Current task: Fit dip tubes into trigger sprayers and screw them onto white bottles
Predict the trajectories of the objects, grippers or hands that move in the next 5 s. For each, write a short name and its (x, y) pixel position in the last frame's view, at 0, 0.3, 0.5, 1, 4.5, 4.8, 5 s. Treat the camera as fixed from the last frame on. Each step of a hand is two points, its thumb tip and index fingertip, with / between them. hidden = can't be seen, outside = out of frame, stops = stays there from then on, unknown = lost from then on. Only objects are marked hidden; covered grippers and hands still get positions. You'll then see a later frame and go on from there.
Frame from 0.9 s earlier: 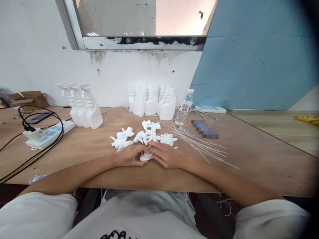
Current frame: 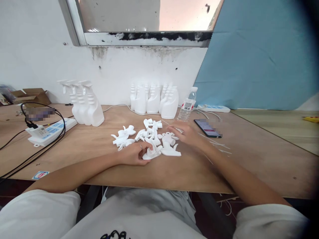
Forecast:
right hand: (170, 129)/(167, 131) (185, 131)/(193, 134) (183, 132)/(191, 134) (183, 133)/(188, 135) unknown

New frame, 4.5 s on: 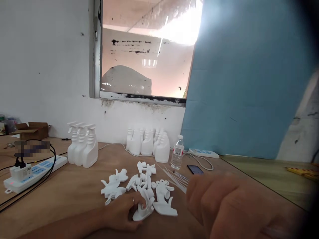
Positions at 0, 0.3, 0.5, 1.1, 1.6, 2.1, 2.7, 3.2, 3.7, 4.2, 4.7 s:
white trigger sprayer: (143, 210) (143, 209) (143, 210) (143, 211) (143, 210) (143, 209) (143, 209) (142, 211) (143, 211) (140, 212) (142, 187)
thin white dip tube: (284, 234) hidden (266, 170) (144, 144) (143, 163) (142, 167) (142, 166) (138, 171) (140, 167) (145, 173) (136, 163)
left hand: (138, 230)/(142, 209) (137, 231)/(141, 209) (137, 227)/(140, 209) (136, 225)/(142, 208) (137, 226)/(143, 205) (137, 227)/(141, 207) (137, 226)/(141, 207) (137, 226)/(143, 204) (137, 226)/(135, 203) (138, 226)/(135, 204) (142, 195)/(134, 187)

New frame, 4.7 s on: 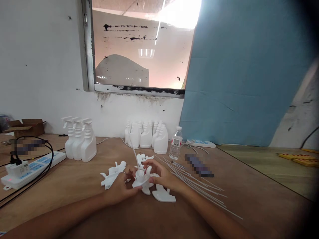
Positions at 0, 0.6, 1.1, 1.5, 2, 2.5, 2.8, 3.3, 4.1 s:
white trigger sprayer: (142, 178) (177, 149) (182, 145) (189, 125) (190, 114) (188, 114) (188, 114) (196, 113) (157, 125)
thin white dip tube: (135, 155) (149, 146) (160, 139) (169, 133) (166, 126) (164, 127) (164, 128) (166, 127) hidden
white plastic bottle: (128, 134) (128, 134) (130, 134) (125, 134) (120, 135) (119, 135) (119, 135) (118, 135) (133, 142)
left hand: (141, 185)/(134, 178) (139, 135)/(140, 132) (140, 130)/(134, 125) (135, 133)/(133, 123) (130, 140)/(132, 129) (129, 139)/(132, 130) (130, 138)/(132, 129) (129, 137)/(132, 128) (146, 145)/(145, 131)
right hand: (147, 181)/(144, 165) (174, 150)/(175, 146) (180, 148)/(181, 144) (186, 126)/(186, 124) (186, 116)/(188, 116) (183, 118)/(185, 116) (183, 117)/(185, 117) (190, 115)/(192, 115) (154, 131)/(155, 126)

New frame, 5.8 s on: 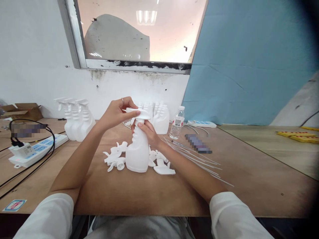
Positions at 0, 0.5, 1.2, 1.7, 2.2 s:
white trigger sprayer: (139, 114) (139, 117) (138, 119) stops
left hand: (140, 113)/(134, 113) (138, 117)/(128, 115) (136, 118)/(126, 115) stops
right hand: (138, 123)/(136, 126) (138, 128)/(134, 127) (137, 129)/(134, 131) (137, 130)/(134, 132) (137, 131)/(135, 133)

